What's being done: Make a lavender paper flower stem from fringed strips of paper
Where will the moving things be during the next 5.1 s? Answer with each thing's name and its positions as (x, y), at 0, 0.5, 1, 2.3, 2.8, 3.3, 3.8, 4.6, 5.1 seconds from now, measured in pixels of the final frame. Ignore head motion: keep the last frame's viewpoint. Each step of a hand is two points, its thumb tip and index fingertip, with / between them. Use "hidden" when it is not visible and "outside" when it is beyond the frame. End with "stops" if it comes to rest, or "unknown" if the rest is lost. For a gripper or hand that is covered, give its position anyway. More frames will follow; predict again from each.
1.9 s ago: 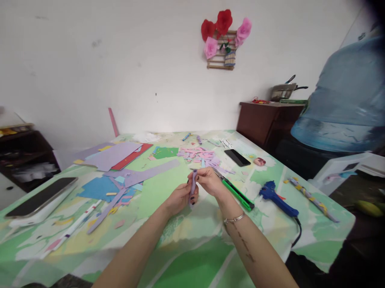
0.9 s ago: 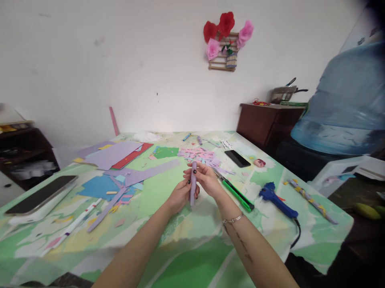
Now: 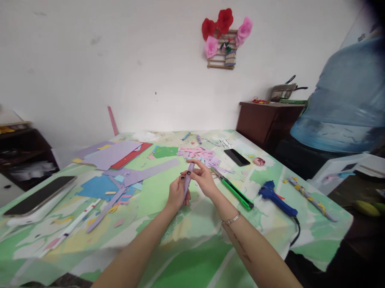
lavender paper strip: (188, 180) (195, 178) (195, 178) (199, 168) (200, 168) (202, 171) (201, 173) (192, 176) (192, 175)
left hand: (185, 175)/(190, 181) (194, 181)/(198, 180) (194, 181)/(196, 178) (187, 179)/(185, 180) (190, 182)/(187, 183) (195, 186)/(192, 180) (198, 190)/(195, 179) (194, 190)/(193, 186) (193, 189)/(193, 183)
right hand: (188, 172)/(188, 162) (198, 164)/(199, 156) (195, 168)/(197, 157) (205, 161)/(210, 152) (207, 161)/(207, 157) (206, 162)/(209, 160) (202, 162)/(204, 162) (190, 173)/(189, 175) (189, 174)/(187, 174)

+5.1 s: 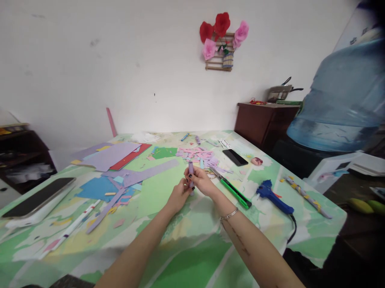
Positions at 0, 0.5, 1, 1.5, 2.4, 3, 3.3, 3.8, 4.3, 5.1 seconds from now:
right hand: (188, 174)/(186, 174) (189, 170)/(188, 168) (188, 174)/(188, 173) (189, 171)/(189, 172) (197, 163)/(194, 169) (194, 166)/(188, 166) (191, 172)/(185, 169) (193, 167)/(189, 165) (192, 169)/(188, 165) (191, 173)/(189, 169)

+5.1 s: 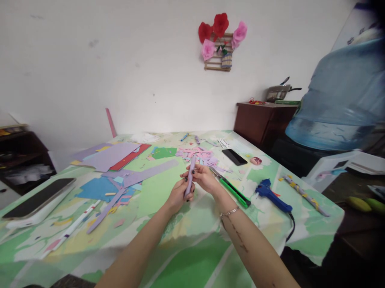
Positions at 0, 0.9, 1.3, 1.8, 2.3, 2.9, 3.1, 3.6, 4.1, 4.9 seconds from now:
lavender paper strip: (190, 178) (196, 170) (195, 171) (195, 171) (194, 172) (188, 175) (188, 182) (191, 193) (189, 193) (194, 206)
left hand: (191, 179)/(193, 186) (194, 181)/(195, 184) (193, 180)/(195, 184) (195, 183)/(196, 183) (191, 180)/(192, 180) (180, 180)/(180, 176) (183, 184)/(183, 181) (187, 191)/(188, 193) (182, 189)/(184, 193) (184, 204)/(188, 204)
right hand: (191, 172)/(188, 169) (196, 167)/(195, 164) (195, 167)/(195, 163) (195, 168)/(194, 164) (197, 170)/(195, 164) (196, 173)/(196, 169) (196, 179)/(194, 178) (202, 191)/(197, 188) (198, 195)/(196, 192) (207, 207)/(201, 208)

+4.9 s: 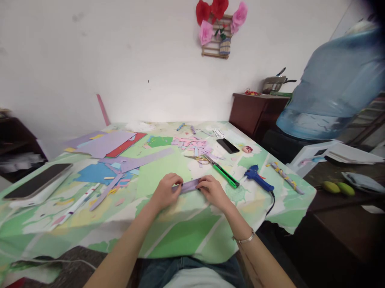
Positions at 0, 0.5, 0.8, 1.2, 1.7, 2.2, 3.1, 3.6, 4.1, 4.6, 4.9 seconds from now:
left hand: (180, 185)/(183, 185) (184, 187)/(184, 190) (182, 188)/(182, 192) (182, 192)/(183, 193) (179, 191)/(181, 194) (179, 190)/(180, 194) (173, 192)/(174, 194) (172, 193)/(173, 194) (173, 194)/(166, 195) (166, 196)/(166, 200) (208, 212)/(204, 194)
right hand: (201, 188)/(195, 189) (201, 185)/(197, 186) (200, 185)/(198, 183) (200, 186)/(198, 186) (201, 186)/(198, 186) (197, 186)/(196, 187) (195, 187)/(191, 187) (200, 187)/(196, 186) (205, 186)/(204, 184) (209, 183)/(208, 182) (209, 183)/(208, 182)

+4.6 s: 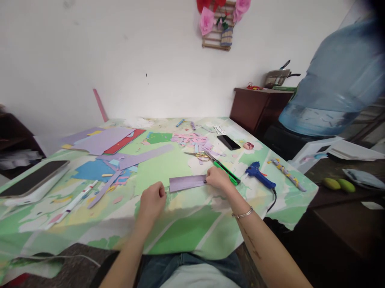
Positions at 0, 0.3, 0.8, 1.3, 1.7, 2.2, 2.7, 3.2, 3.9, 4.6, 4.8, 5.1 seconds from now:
lavender paper strip: (188, 183) (188, 183) (188, 182) (187, 183) (188, 182) (188, 181) (189, 184) (188, 182) (189, 181) (189, 183) (192, 182) (196, 183)
left hand: (166, 193)/(166, 197) (208, 209)/(204, 191) (208, 210)/(200, 186) (200, 211)/(197, 189) (197, 210)/(194, 189) (180, 212)/(175, 191) (180, 215)/(174, 192) (189, 206)/(192, 191) (198, 212)/(195, 187) (189, 202)/(182, 193) (184, 185)/(185, 188) (195, 184)/(195, 188)
right hand: (210, 180)/(208, 179) (209, 180)/(208, 178) (211, 181)/(209, 181) (199, 193)/(195, 185) (198, 196)/(195, 186) (201, 195)/(198, 185) (213, 198)/(209, 187) (190, 204)/(187, 190) (200, 198)/(196, 186) (230, 177)/(227, 169) (229, 175)/(229, 169) (233, 174)/(229, 174)

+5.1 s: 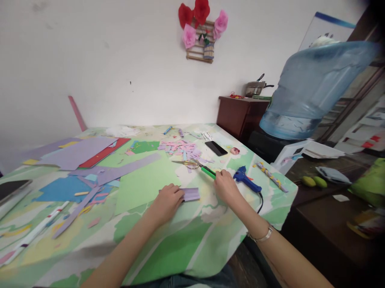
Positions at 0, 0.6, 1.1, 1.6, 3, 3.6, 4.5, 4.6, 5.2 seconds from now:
green and black utility knife: (212, 174) (236, 207) (231, 206) (232, 208) (234, 217) (235, 218) (225, 214) (225, 215) (229, 217)
left hand: (182, 196)/(183, 199) (179, 201)/(184, 203) (179, 202)/(184, 200) (178, 203)/(188, 203) (178, 203)/(188, 203) (177, 202)/(187, 203) (180, 206)/(188, 204) (177, 207)/(189, 203) (178, 225)/(187, 203)
right hand: (221, 182)/(217, 181) (250, 213)/(246, 207) (245, 210)/(239, 205) (246, 213)/(241, 208) (247, 224)/(243, 220) (246, 225)/(243, 221) (232, 222)/(221, 205) (233, 221)/(221, 205) (237, 223)/(226, 207)

